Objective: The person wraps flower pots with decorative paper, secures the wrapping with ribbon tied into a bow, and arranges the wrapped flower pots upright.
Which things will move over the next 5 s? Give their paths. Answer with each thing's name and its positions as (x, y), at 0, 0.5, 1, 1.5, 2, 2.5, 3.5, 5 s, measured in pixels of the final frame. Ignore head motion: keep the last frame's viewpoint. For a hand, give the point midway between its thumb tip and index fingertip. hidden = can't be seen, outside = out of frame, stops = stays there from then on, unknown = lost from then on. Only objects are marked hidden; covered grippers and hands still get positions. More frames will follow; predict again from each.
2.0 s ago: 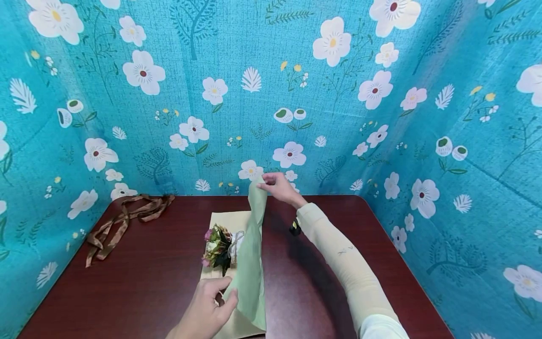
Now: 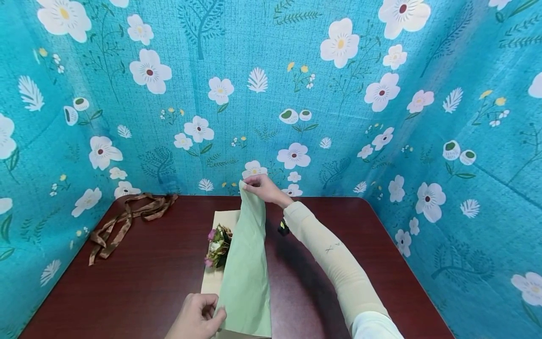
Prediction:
left hand: (222, 318) (222, 321) (214, 321) (214, 324) (213, 322) (213, 323) (212, 321) (210, 312)
right hand: (246, 185) (247, 184) (239, 188) (238, 192) (235, 198) (247, 203) (245, 244) (249, 242)

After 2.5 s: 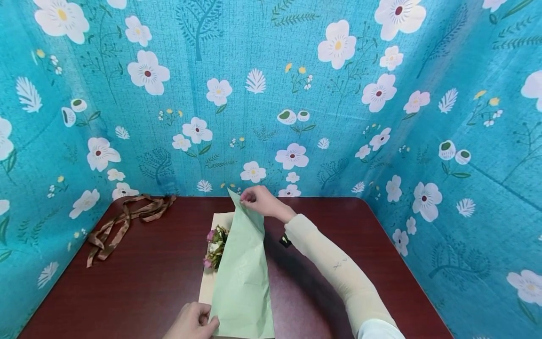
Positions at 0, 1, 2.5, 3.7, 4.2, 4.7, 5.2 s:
green and cream wrapping paper: (242, 270) (240, 270) (237, 270) (228, 265) (224, 257) stops
white pot with pink flowers: (216, 248) (216, 248) (217, 245) (225, 234) (231, 228) (227, 229) (217, 231)
left hand: (213, 323) (211, 321) (209, 313) (227, 283) (242, 277) (238, 276) (238, 271)
right hand: (245, 204) (244, 245) (248, 242) (251, 252) (249, 254) (251, 253) (245, 259)

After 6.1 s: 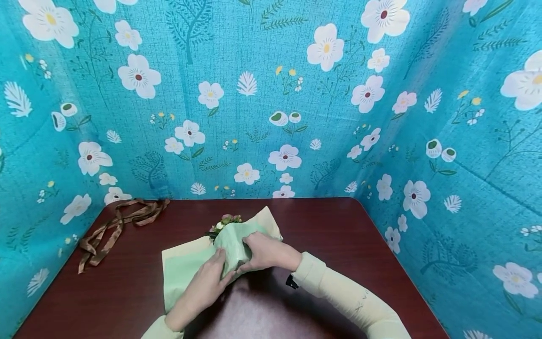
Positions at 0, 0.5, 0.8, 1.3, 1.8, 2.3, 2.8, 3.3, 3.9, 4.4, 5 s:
green and cream wrapping paper: (223, 252) (223, 254) (224, 255) (227, 254) (226, 255) (228, 255) (229, 250) (229, 248) (231, 248) (234, 248) (237, 250)
left hand: (233, 260) (227, 263) (227, 262) (232, 257) (227, 257) (235, 255) (238, 253) (237, 252) (244, 250) stops
right hand: (246, 263) (241, 255) (242, 255) (247, 254) (243, 254) (244, 253) (266, 225) (254, 237) (243, 249) (263, 236) (259, 238)

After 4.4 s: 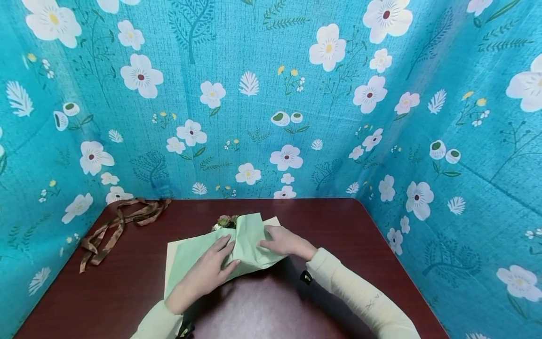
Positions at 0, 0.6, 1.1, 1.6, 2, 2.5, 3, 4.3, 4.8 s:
green and cream wrapping paper: (235, 249) (239, 250) (241, 248) (250, 246) stops
white pot with pink flowers: (226, 222) (234, 221) (237, 220) (249, 218) (249, 218) (247, 218) (249, 217) stops
left hand: (241, 252) (245, 251) (249, 247) (261, 244) (262, 244) (261, 242) (259, 242) (260, 249) (258, 244)
right hand: (264, 236) (260, 239) (252, 253) (264, 255) (269, 257) (263, 246) (264, 248) (267, 245) (261, 250)

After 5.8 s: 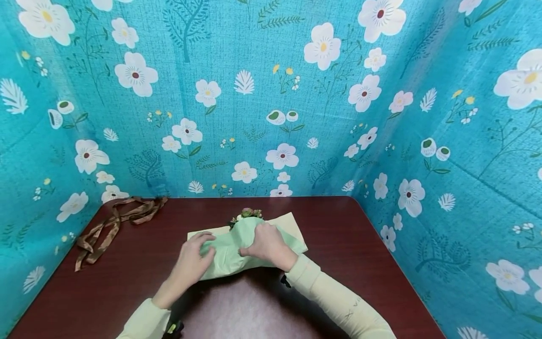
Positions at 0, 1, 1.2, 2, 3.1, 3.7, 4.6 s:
left hand: (219, 243) (197, 254) (200, 256) (212, 254) (199, 258) (204, 260) (207, 250)

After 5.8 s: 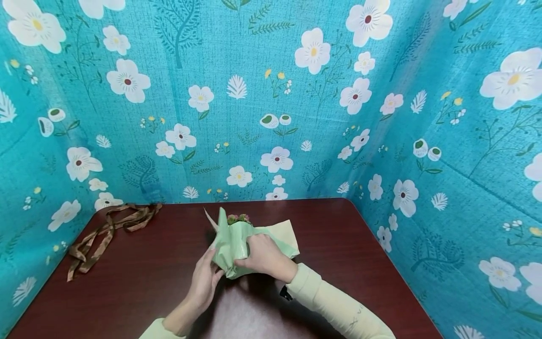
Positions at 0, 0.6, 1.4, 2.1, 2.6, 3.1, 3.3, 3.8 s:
green and cream wrapping paper: (240, 245) (239, 246) (241, 245) (244, 244) (246, 242) (247, 244) stops
left hand: (221, 241) (222, 245) (235, 244) (246, 245) (249, 245) (248, 247) (248, 247) (253, 247)
right hand: (245, 259) (247, 260) (244, 257) (246, 257) (250, 256) (255, 255) (258, 254) (264, 246)

